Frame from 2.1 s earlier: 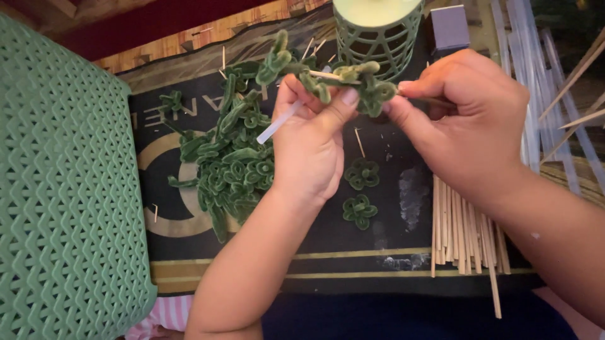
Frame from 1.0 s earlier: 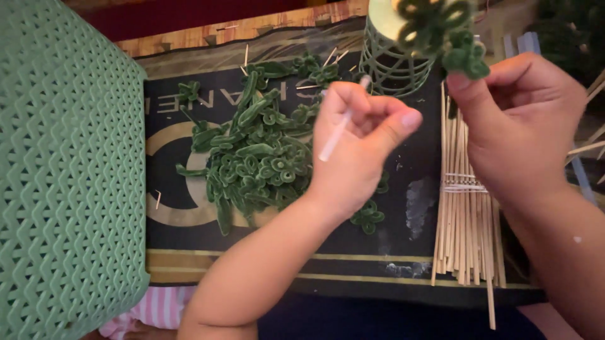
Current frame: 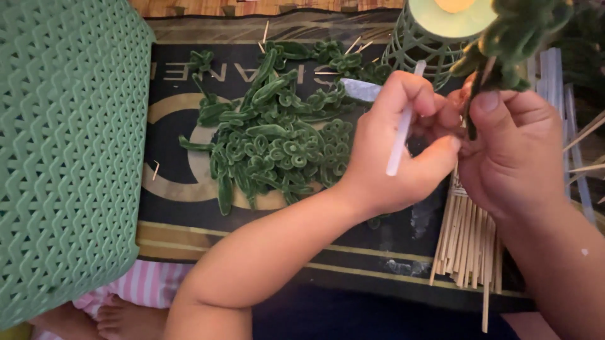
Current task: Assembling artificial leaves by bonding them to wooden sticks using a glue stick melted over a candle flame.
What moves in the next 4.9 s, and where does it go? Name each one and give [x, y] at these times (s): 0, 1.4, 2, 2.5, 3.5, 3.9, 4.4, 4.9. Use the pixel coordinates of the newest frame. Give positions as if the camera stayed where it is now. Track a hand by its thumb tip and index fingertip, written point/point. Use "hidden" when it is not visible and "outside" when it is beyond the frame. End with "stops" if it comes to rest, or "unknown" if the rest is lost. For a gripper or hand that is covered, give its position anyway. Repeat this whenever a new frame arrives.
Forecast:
translucent glue stick: [405, 121] [396, 132] [354, 109] [368, 103] [350, 82] [346, 82] [324, 69] outside
wooden stick with green pipe-cleaner leaves: [492, 64] [463, 72] [422, 79] [430, 78] [519, 20] [509, 14] [544, 4] outside
left hand: [447, 141]/[428, 112] [454, 133]/[417, 118] [427, 106]/[398, 86] [428, 114]/[418, 87] [395, 85]/[369, 70] [399, 83]/[367, 66] [344, 35]/[357, 36] outside
right hand: [484, 103]/[472, 98] [481, 99]/[497, 93] [466, 91]/[483, 97] [468, 100]/[482, 102] [524, 70]/[540, 67] [510, 87]/[526, 49] [538, 77]/[554, 47] [565, 72]/[582, 17]

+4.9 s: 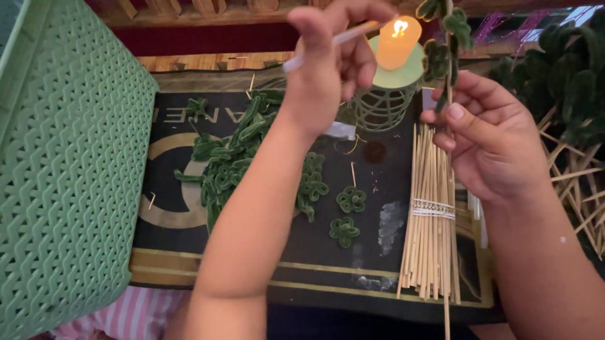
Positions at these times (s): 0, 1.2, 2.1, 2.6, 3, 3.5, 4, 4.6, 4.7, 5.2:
translucent glue stick: [333, 42] [346, 32] [347, 26] [349, 22] [353, 25] [353, 25] [354, 25] [357, 26] [358, 25] [428, 72]
wooden stick with green pipe-cleaner leaves: [452, 57] [462, 52] [462, 54] [462, 54] [464, 52] [462, 53] [462, 50] [462, 51] [463, 51] [474, 38]
left hand: [291, 29]/[390, 16] [376, 20]/[358, 14] [370, 24]/[364, 9] [373, 18]/[370, 9] [378, 21]/[375, 12] [377, 21]/[375, 13] [379, 22]/[372, 12] [378, 23]/[372, 16] [378, 23]/[372, 15] [448, 75]/[461, 58]
right hand: [456, 114]/[459, 79] [461, 104]/[468, 81] [463, 105]/[469, 85] [463, 106]/[468, 84] [464, 103]/[470, 81] [463, 103]/[469, 81] [463, 103]/[469, 81] [461, 104]/[465, 83] [462, 103]/[466, 82] [471, 94]/[480, 76]

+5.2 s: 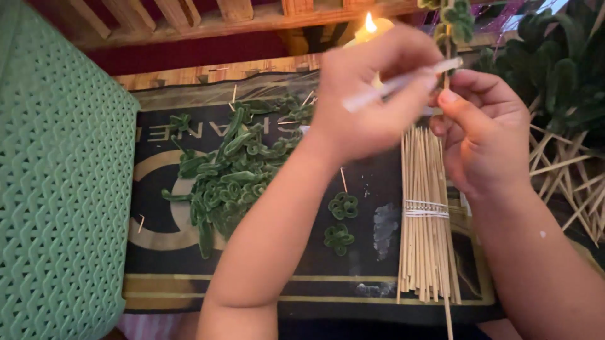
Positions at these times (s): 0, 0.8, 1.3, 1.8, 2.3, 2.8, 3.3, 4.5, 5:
translucent glue stick: [402, 82] [417, 108] [423, 121] [429, 109] [424, 99] [410, 89] [404, 90] [267, 150] [263, 143]
wooden stick with green pipe-cleaner leaves: [448, 42] [442, 51] [434, 58] [439, 60] [450, 54] [448, 57] [448, 56] [452, 62] [452, 58]
left hand: [422, 84]/[432, 67] [438, 93]/[443, 86] [436, 101]/[438, 97] [446, 103]/[444, 94] [444, 92]/[444, 81] [440, 87]/[426, 104] [435, 87]/[419, 108] [277, 166]/[275, 154] [272, 158]/[267, 146]
right hand: [450, 98]/[458, 80] [448, 100]/[465, 72] [443, 104]/[492, 73] [448, 101]/[498, 80] [452, 100]/[500, 77] [451, 100]/[500, 82] [450, 115]/[492, 76] [449, 111]/[486, 74] unknown

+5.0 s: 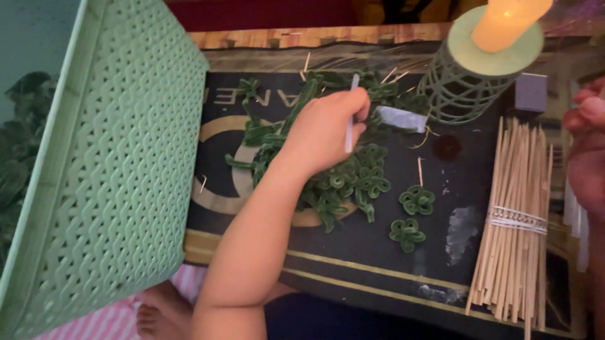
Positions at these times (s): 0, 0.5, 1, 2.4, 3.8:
translucent glue stick: [352, 113] [355, 111] [349, 104] [365, 107] [464, 160]
wooden stick with green pipe-cleaner leaves: outside outside outside [600, 23] [501, 58]
left hand: [358, 131]/[357, 117] [360, 125]/[359, 115] [356, 116]/[361, 105] [376, 112]/[382, 102] [505, 118]/[510, 144]

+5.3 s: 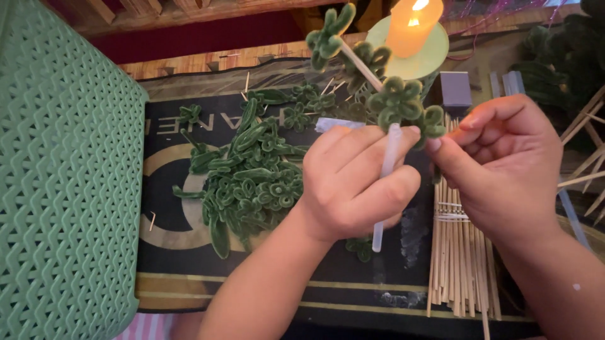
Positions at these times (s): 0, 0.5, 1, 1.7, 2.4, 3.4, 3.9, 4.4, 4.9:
translucent glue stick: [386, 187] [397, 189] [415, 200] [326, 184] [390, 193] [351, 165] [362, 160] [382, 172] [396, 191]
wooden stick with green pipe-cleaner leaves: [392, 99] [401, 102] [420, 92] [444, 77] [455, 84] [463, 112] [470, 112] [487, 106] [505, 108]
green pipe-cleaner leaf cluster: [429, 124] [433, 128] [440, 133] [456, 116] [452, 120] [446, 152] [451, 157] [453, 149] [460, 151]
left hand: [412, 160]/[406, 170] [419, 159]/[417, 170] [433, 172]/[424, 193] [389, 157]/[372, 164] [420, 175]/[420, 179] [401, 162]/[379, 166] [423, 165]/[385, 159] [421, 182]/[400, 167] [423, 172]/[419, 179]
right hand: [440, 145]/[473, 126] [447, 146]/[491, 132] [452, 141]/[478, 138] [468, 146]/[449, 119] [469, 138]/[437, 123] [444, 165]/[397, 135] [443, 174]/[419, 157] [450, 165]/[424, 143] [450, 165]/[431, 154]

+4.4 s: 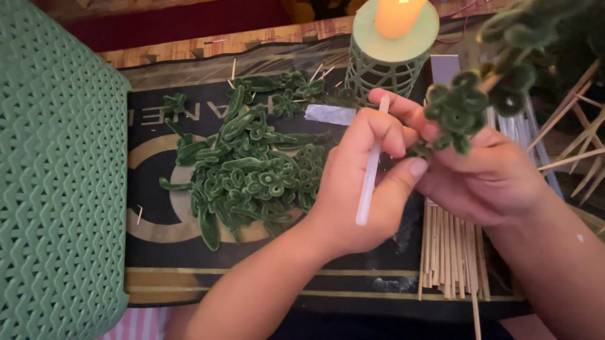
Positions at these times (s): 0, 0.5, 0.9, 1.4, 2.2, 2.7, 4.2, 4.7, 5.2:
translucent glue stick: [373, 161] [388, 180] [387, 184] [368, 168] [361, 177] [293, 128] [445, 235] [498, 291] [501, 274]
wooden stick with green pipe-cleaner leaves: [484, 87] [503, 89] [517, 94] [532, 97] [601, 168] outside hidden hidden hidden
green pipe-cleaner leaf cluster: [448, 134] [455, 136] [461, 143] [453, 144] [466, 199] [365, 78] hidden hidden hidden
left hand: [415, 170]/[393, 155] [416, 160]/[413, 167] [419, 168]/[417, 168] [418, 158]/[389, 158] [430, 210]/[387, 177] [361, 125]/[324, 113] [472, 268]/[465, 244] [489, 321]/[505, 290] [483, 293]/[511, 278]
right hand: [444, 152]/[418, 129] [445, 151]/[425, 139] [447, 157]/[439, 152] [440, 162]/[390, 89] [474, 169]/[454, 139] [374, 180]/[361, 146] unknown

